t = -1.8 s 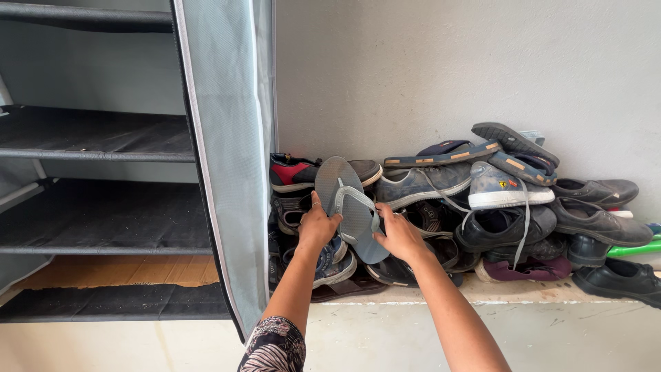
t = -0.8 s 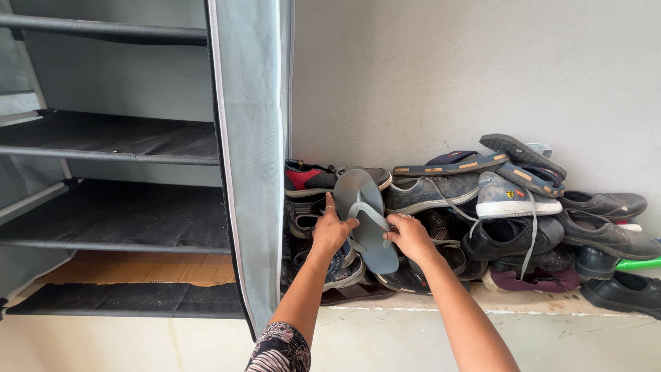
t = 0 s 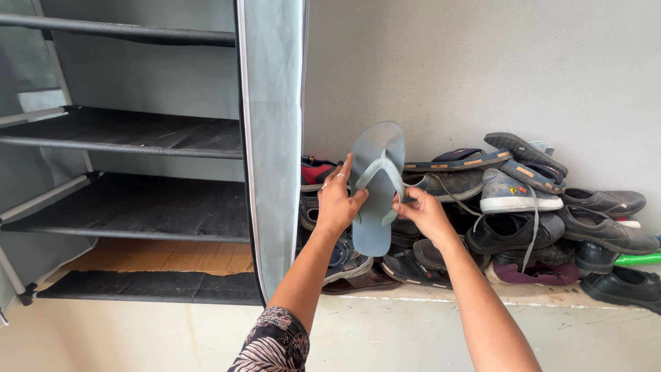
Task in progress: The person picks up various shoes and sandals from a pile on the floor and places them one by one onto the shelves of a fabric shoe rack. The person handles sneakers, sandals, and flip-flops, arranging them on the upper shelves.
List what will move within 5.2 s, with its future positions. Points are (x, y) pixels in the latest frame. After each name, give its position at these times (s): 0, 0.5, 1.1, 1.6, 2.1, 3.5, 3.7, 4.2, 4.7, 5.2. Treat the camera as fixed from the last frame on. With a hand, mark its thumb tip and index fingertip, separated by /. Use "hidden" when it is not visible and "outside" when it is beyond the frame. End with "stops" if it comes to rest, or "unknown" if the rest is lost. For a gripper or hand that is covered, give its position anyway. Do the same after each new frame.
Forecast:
grey flip-flop: (376, 189) (363, 165) (345, 107) (293, 34) outside outside outside outside outside outside
left hand: (365, 194)/(346, 155) (352, 170)/(336, 122) (318, 148)/(308, 80) (249, 126)/(242, 37) (140, 161)/(110, 33) outside outside outside outside outside
right hand: (394, 206)/(394, 202) (392, 173)/(392, 172) (374, 119)/(375, 125) (326, 48)/(334, 63) outside outside outside outside outside outside/(2, 5)

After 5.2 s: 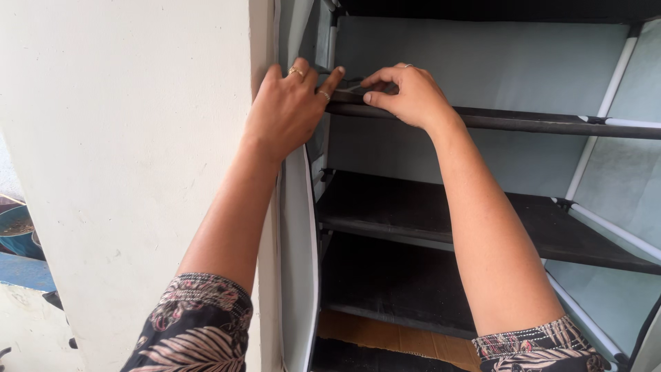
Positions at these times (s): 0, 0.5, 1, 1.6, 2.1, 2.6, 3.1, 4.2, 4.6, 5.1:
grey flip-flop: (348, 90) (341, 94) (338, 95) (333, 94) (335, 95) (335, 95) (331, 93) (334, 79) stops
left hand: (313, 99)/(338, 65) (302, 98)/(316, 86) (304, 103)/(317, 97) (302, 105)/(313, 100) (295, 107)/(310, 98) (296, 105)/(312, 95) (290, 107)/(308, 95) (312, 171)/(329, 159) (322, 187)/(332, 180) (354, 207)/(350, 205)
right hand: (365, 99)/(366, 85) (363, 98)/(362, 94) (353, 89)/(363, 100) (342, 75)/(354, 96) (352, 70)/(351, 99) (348, 80)/(351, 91) (355, 100)/(352, 98) (420, 158)/(415, 156) (438, 180)/(435, 179) (500, 213)/(497, 213)

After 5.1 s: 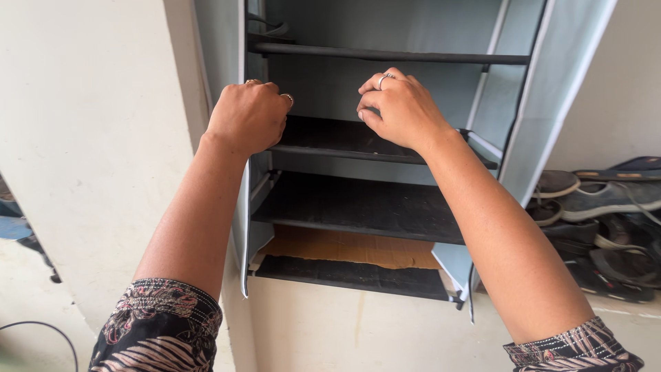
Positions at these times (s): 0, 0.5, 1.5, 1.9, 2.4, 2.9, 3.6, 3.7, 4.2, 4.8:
left hand: (276, 112)/(275, 114) (314, 113)/(307, 113) (484, 105)/(474, 109) (564, 120)/(551, 124) (606, 137)/(595, 143) (628, 157)/(619, 160) (638, 171)/(628, 169) (637, 172)/(628, 169) (631, 182)/(626, 176) (622, 177)/(620, 177)
right hand: (363, 113)/(365, 114) (409, 115)/(412, 117) (587, 105)/(584, 88) (636, 119)/(633, 104) outside outside outside outside outside outside

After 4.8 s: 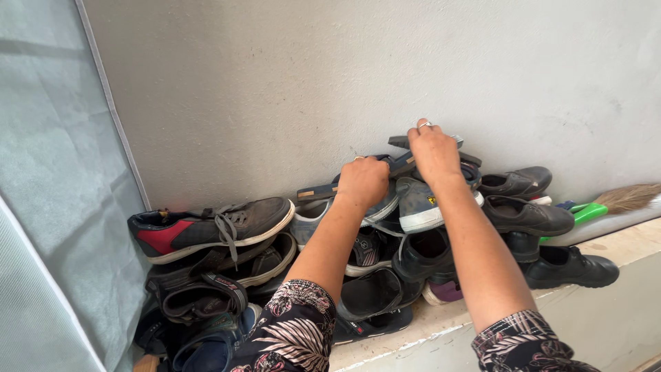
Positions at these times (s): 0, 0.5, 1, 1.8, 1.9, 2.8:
black sandal: (430, 148) (435, 140) (448, 126) hidden hidden hidden
left hand: (378, 177)/(377, 177) (378, 182)/(376, 181) (377, 191)/(379, 175) (372, 130)/(373, 80) (365, 123)/(366, 71) outside
right hand: (422, 144)/(419, 135) (459, 136)/(457, 127) (465, 121)/(466, 112) (434, 96)/(440, 89) (428, 92)/(433, 84) unknown

